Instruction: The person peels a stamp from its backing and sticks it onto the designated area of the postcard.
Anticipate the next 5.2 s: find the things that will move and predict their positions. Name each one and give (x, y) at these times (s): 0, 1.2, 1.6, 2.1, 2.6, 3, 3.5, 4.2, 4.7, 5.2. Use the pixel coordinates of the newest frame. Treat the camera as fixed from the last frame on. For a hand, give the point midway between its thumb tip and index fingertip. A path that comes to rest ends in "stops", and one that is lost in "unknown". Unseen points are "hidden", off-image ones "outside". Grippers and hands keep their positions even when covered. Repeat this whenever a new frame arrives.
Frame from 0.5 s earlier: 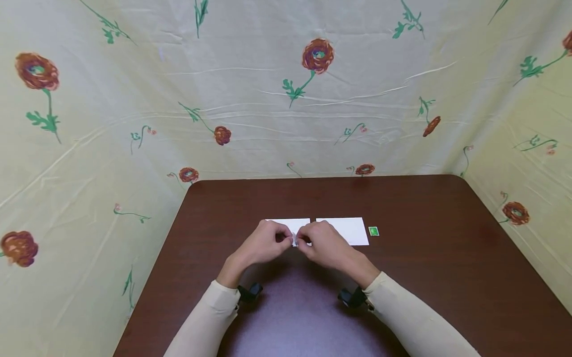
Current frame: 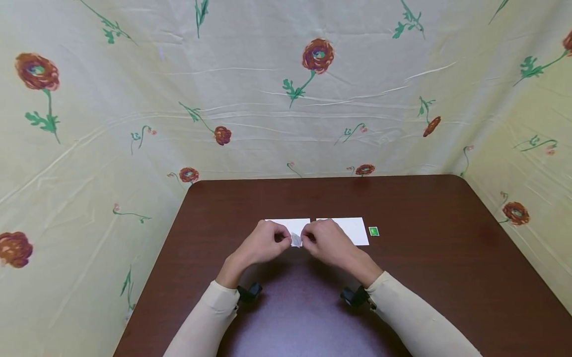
white stamp backing paper: (299, 241) (304, 244) (298, 256) (299, 267) (299, 271) stops
right hand: (296, 239) (303, 243) (297, 254) (299, 263) (300, 265) (300, 267) (299, 255) (293, 243) (285, 245) (284, 244)

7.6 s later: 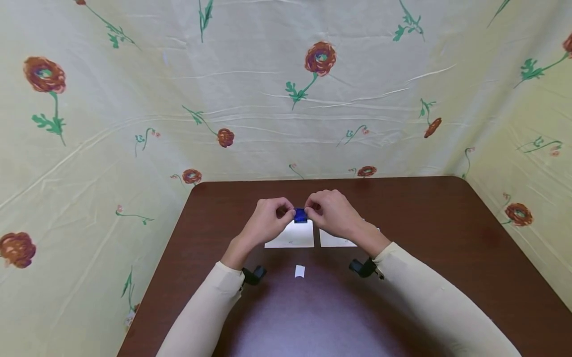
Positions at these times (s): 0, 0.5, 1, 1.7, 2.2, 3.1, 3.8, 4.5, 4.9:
blue postage stamp: (300, 215) (302, 212) (307, 214) (307, 221) (308, 226) stops
left hand: (286, 213) (291, 209) (295, 211) (295, 219) stops
right hand: (298, 210) (300, 208) (304, 210) (303, 219) (304, 224) stops

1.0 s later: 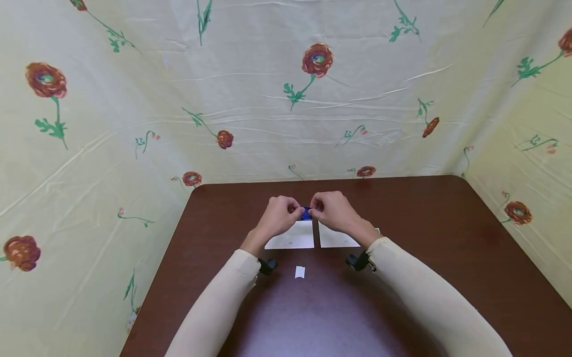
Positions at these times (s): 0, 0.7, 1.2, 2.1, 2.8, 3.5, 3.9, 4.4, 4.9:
blue postage stamp: (306, 214) (307, 221) (308, 226) stops
left hand: (294, 211) (295, 220) (296, 224) stops
right hand: (303, 211) (303, 219) (304, 224) stops

